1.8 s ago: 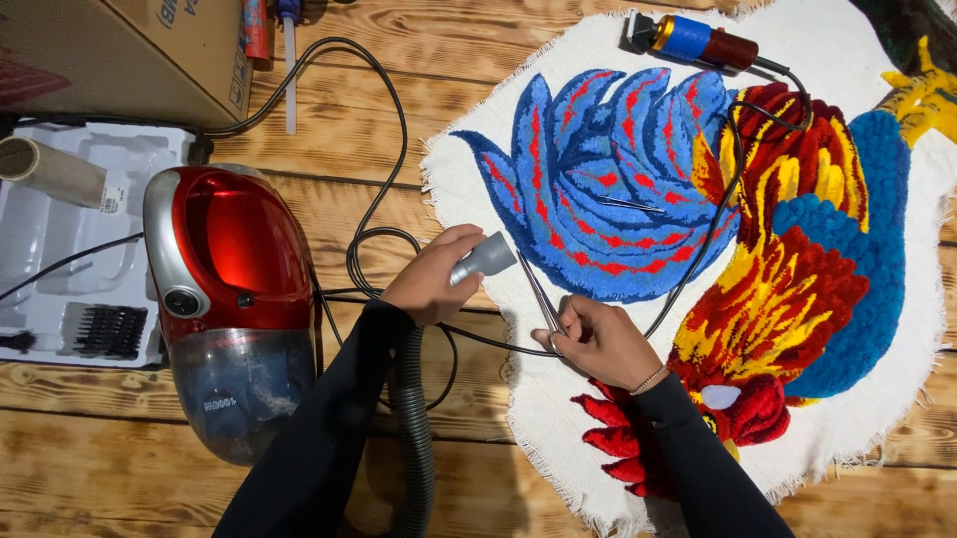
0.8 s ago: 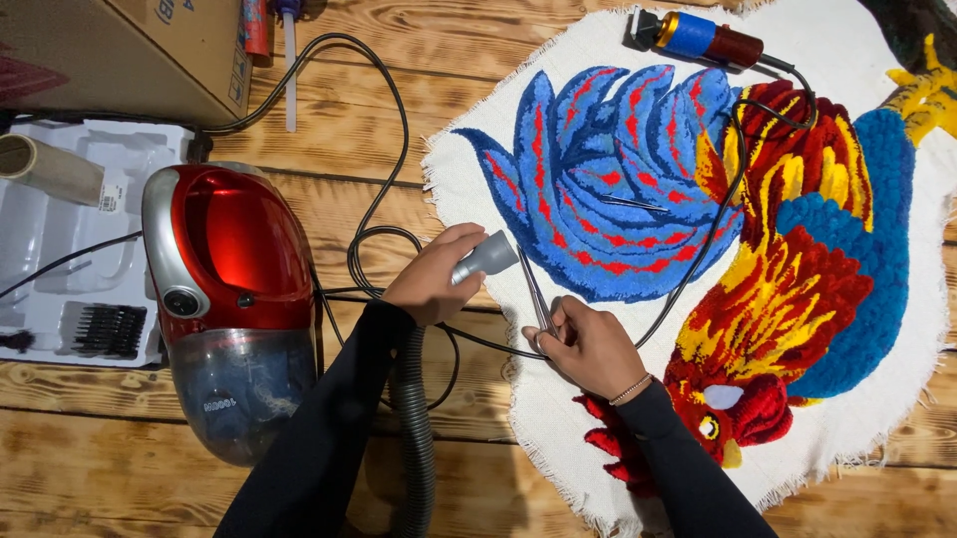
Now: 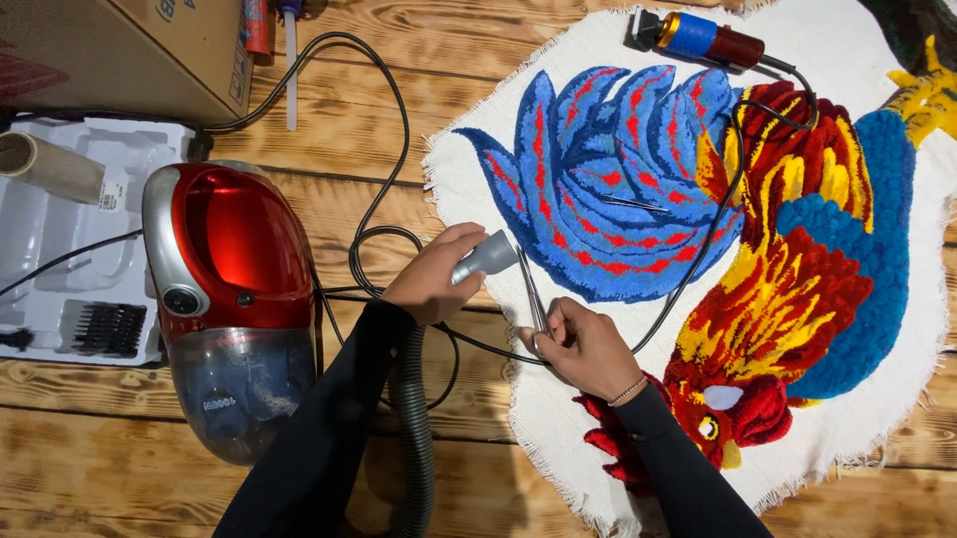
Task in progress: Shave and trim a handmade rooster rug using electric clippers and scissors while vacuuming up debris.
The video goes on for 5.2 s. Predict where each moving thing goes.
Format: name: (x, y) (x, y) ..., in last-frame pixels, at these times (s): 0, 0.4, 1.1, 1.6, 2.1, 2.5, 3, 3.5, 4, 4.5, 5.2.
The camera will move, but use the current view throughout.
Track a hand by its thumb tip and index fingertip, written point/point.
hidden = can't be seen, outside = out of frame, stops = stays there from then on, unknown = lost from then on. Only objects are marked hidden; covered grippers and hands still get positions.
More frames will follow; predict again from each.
metal scissors: (535, 302) (534, 301) (535, 298) (569, 268) (592, 258) (599, 263) (557, 292) (531, 293) (529, 287) stops
grey vacuum hose with nozzle: (483, 259) (483, 259) (484, 260) (489, 256) (460, 228) (449, 197) (420, 201) (477, 237) stops
left hand: (480, 273)/(483, 236) (481, 274)/(483, 237) (481, 274)/(485, 238) (486, 272)/(493, 233) (453, 250)/(456, 202) (448, 227)/(444, 179) (419, 230)/(403, 187) (469, 256)/(478, 211) stops
right hand: (526, 334)/(561, 341) (527, 331)/(556, 338) (525, 332)/(559, 339) (559, 313)/(592, 317) (582, 286)/(597, 292) (586, 286)/(602, 295) (552, 329)/(588, 329) (521, 325)/(560, 328) (518, 318)/(554, 324) (525, 319)/(557, 323) (514, 315)/(550, 323)

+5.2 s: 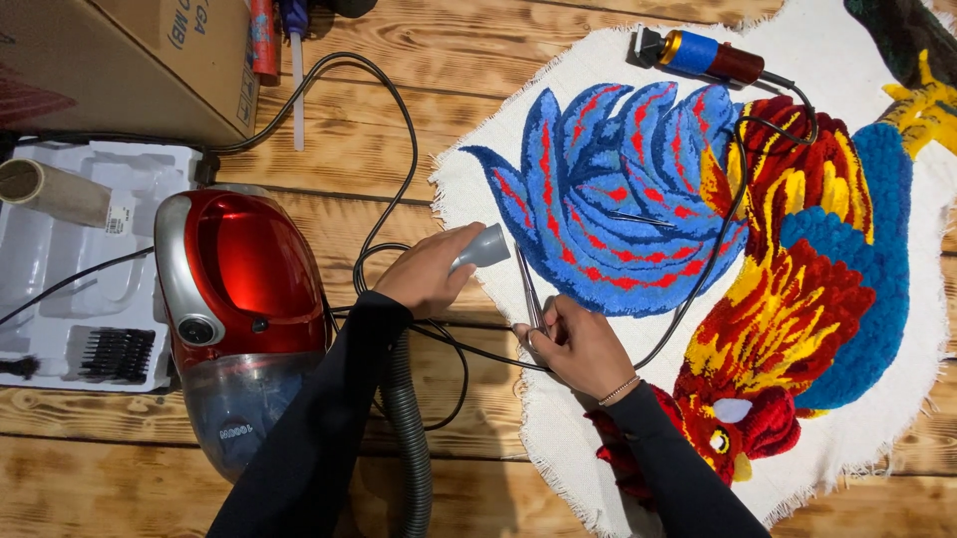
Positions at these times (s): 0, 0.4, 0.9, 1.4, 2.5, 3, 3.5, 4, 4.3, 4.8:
right hand: (520, 331)/(556, 338) (521, 335)/(558, 341) (528, 330)/(553, 340) (541, 320)/(555, 335) (538, 323)/(555, 335) (544, 325)/(555, 335) (536, 330)/(557, 339) (525, 333)/(555, 340) (526, 333)/(555, 339) (535, 334)/(561, 340)

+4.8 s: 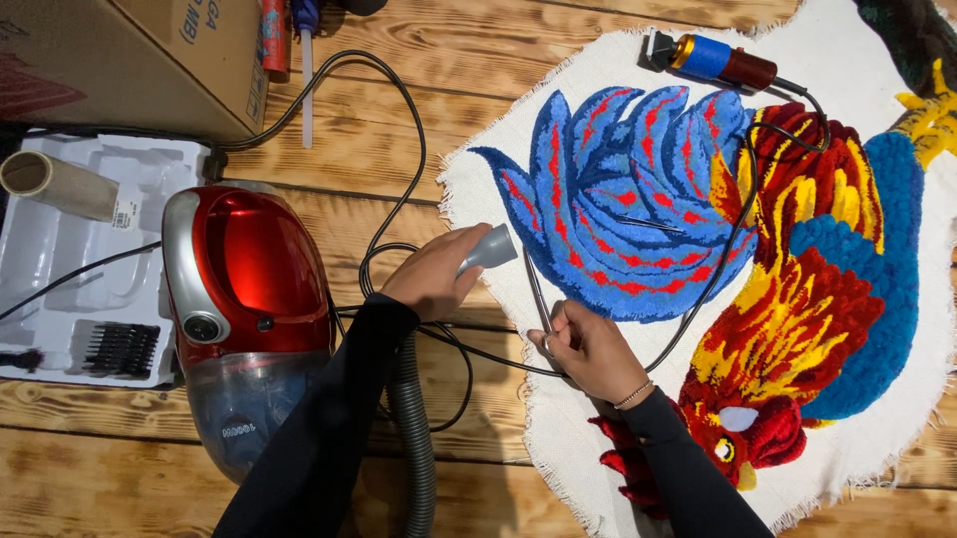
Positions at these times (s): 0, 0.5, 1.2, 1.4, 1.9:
metal scissors: (540, 303) (540, 303) (539, 302) (542, 305) (615, 264)
grey vacuum hose with nozzle: (486, 251) (486, 252) (487, 252) (487, 251) (479, 217)
left hand: (477, 272)/(486, 225) (476, 274)/(488, 225) (478, 273)/(485, 224) (477, 271)/(484, 223) (468, 243)/(469, 197)
right hand: (541, 335)/(567, 341) (532, 333)/(563, 341) (536, 335)/(568, 340) (541, 339)/(567, 345) (603, 280)/(608, 299)

